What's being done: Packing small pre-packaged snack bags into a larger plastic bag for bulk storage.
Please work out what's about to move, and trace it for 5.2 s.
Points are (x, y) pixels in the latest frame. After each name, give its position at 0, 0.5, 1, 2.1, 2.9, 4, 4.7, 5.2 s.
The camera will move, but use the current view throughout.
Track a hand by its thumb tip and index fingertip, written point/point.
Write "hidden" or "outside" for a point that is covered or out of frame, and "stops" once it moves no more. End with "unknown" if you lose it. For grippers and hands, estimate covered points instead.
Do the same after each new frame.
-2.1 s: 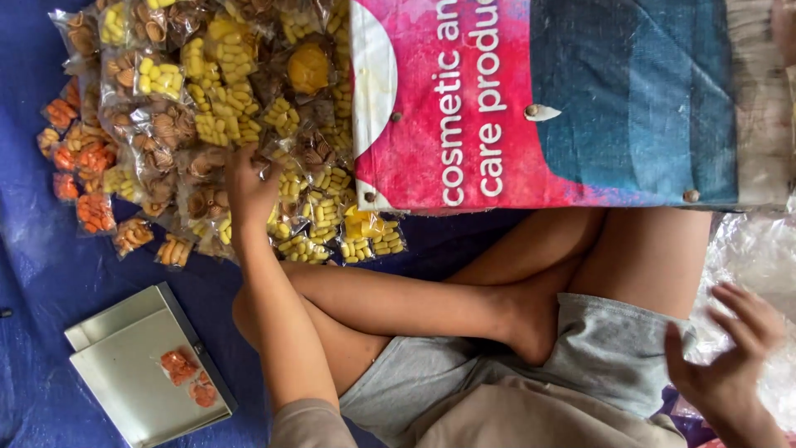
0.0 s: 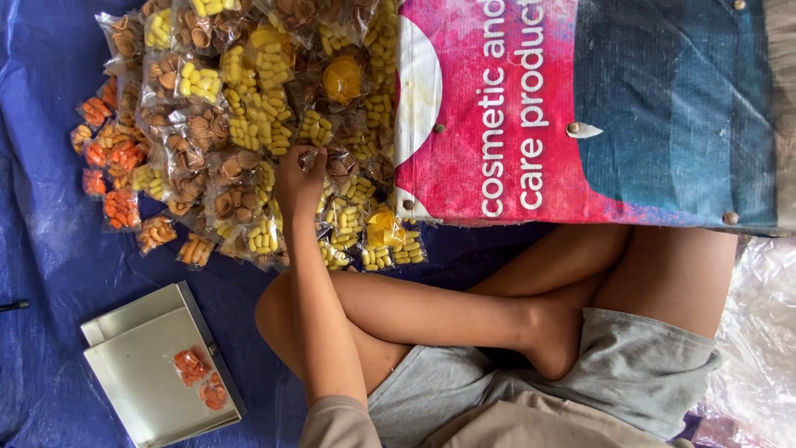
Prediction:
large clear plastic bag: hidden hidden (713, 128) (575, 128) (595, 134) (603, 131) (648, 170) (647, 145)
left hand: (325, 151)/(316, 153) (323, 151)/(316, 152) (294, 125)/(274, 119) (346, 189)/(319, 148) (539, 183)/(539, 178) (558, 181)/(546, 180) (516, 183)/(517, 177) (521, 205)/(519, 188)

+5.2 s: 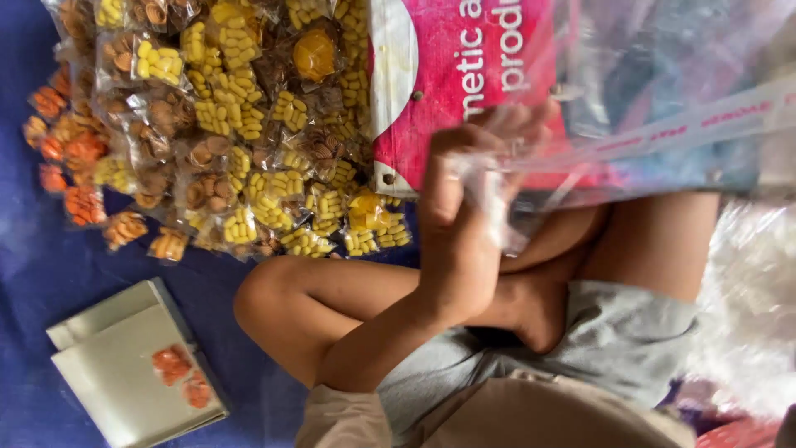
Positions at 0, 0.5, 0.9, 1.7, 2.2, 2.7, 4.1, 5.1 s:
large clear plastic bag: (634, 106) (525, 114) (566, 129) (606, 105) (583, 80) (590, 51) (593, 40) (549, 22)
small packet of brown snacks: hidden hidden hidden hidden hidden hidden (510, 254) (516, 86)
left hand: (505, 178)/(502, 160) (600, 286)/(638, 247) (504, 157)/(472, 98) (451, 81)/(442, 91) (464, 55)/(455, 60) (468, 59)/(459, 63) (475, 63)/(464, 64) (488, 68)/(469, 66)

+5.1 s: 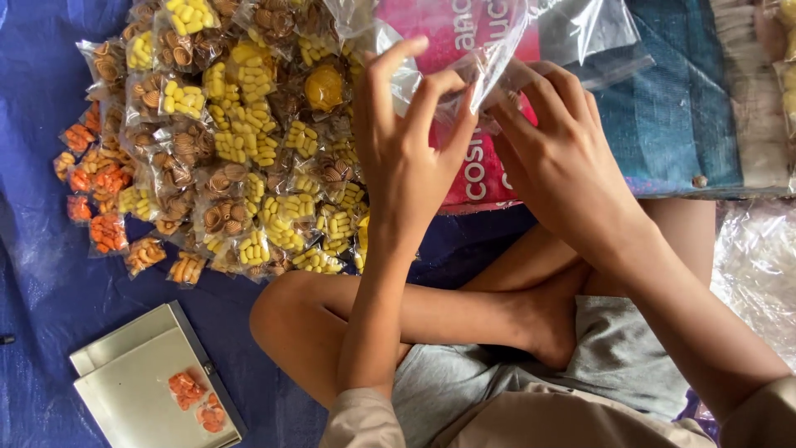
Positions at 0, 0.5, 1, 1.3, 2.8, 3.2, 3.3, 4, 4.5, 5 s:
large clear plastic bag: (522, 44) (535, 49) (538, 48) (567, 55) (578, 75) (573, 87) (577, 88) (596, 92) (611, 76) (613, 79)
small packet of brown snacks: (500, 100) (479, 74) (512, 32) (489, 42) (403, 7) hidden hidden hidden hidden hidden
left hand: (473, 85)/(456, 84) (495, 100)/(485, 92) (489, 97)/(487, 80) (526, 128)/(531, 106) (446, 86)/(359, 31) (468, 100)/(396, 26) (432, 80)/(366, 10) (288, 117)/(287, 102) (554, 212)/(556, 137) (521, 154)/(530, 144)
right hand: (494, 125)/(488, 92) (506, 112)/(509, 33) (548, 76)/(516, 45) (530, 85)/(491, 54) (445, 12)/(458, 27) unknown

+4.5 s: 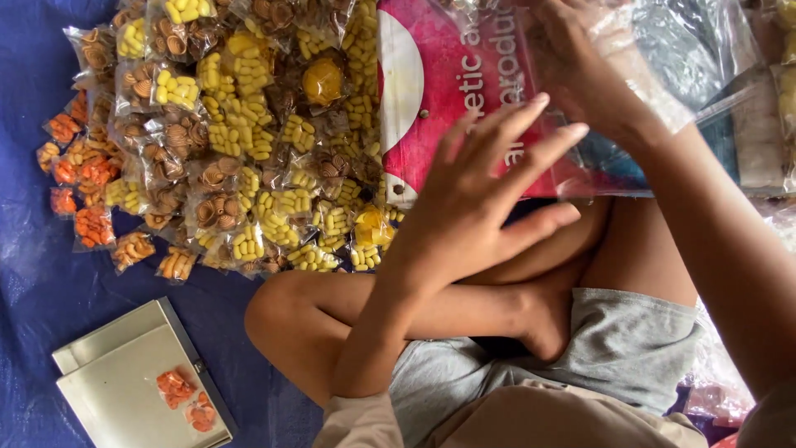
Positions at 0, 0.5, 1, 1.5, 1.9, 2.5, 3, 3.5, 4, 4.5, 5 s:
large clear plastic bag: (616, 75) (613, 79) (618, 82) (605, 84) (599, 84) (580, 90) (605, 90) (604, 81) (601, 81) (595, 71) (600, 68)
small packet of brown snacks: (333, 165) (333, 165) (333, 165) (333, 165) (333, 165) (333, 165) (336, 170) (347, 227) (601, 261) (588, 143) (580, 206)
left hand: (561, 207)/(566, 133) (529, 150)/(539, 139) (520, 146)/(534, 155) (508, 139)/(518, 138) (499, 136)/(506, 132) (508, 147)/(507, 144) (521, 144)/(515, 135) (516, 139)/(512, 131) (508, 136)/(503, 134) (516, 142)/(513, 135) (519, 142)/(514, 135)
right hand: (530, 27)/(517, 33) (512, 10)/outside outside (565, 28)/outside (569, 110)/(534, 53) (402, 238)/(385, 217) (340, 181)/(330, 171) (375, 242)/(384, 234) (576, 303)/(604, 294) (555, 160)/(561, 148) (579, 223)/(584, 194)

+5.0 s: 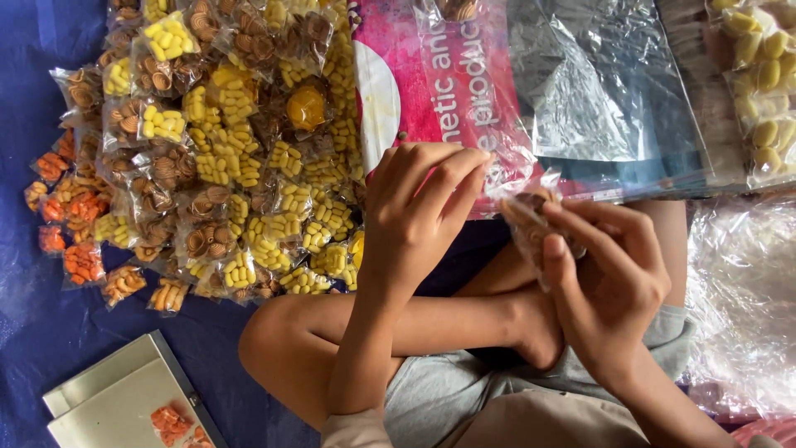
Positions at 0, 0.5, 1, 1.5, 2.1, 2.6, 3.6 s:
large clear plastic bag: (560, 87) (567, 89) (567, 91) (568, 98) (571, 94) (562, 97) (576, 101)
small packet of brown snacks: (535, 221) (547, 124) (554, 70) hidden hidden hidden hidden
left hand: (488, 160)/(482, 155) (487, 164)/(487, 160) (488, 165)/(486, 162) (487, 167)/(487, 163) (492, 166)/(491, 164) (490, 163)/(487, 164) (275, 175)/(225, 178)
right hand: (552, 233)/(555, 205) (536, 159)/(582, 88) (548, 146)/(546, 62) (493, 42)/outside (535, 53)/outside (506, 33)/outside (581, 262)/(557, 186)

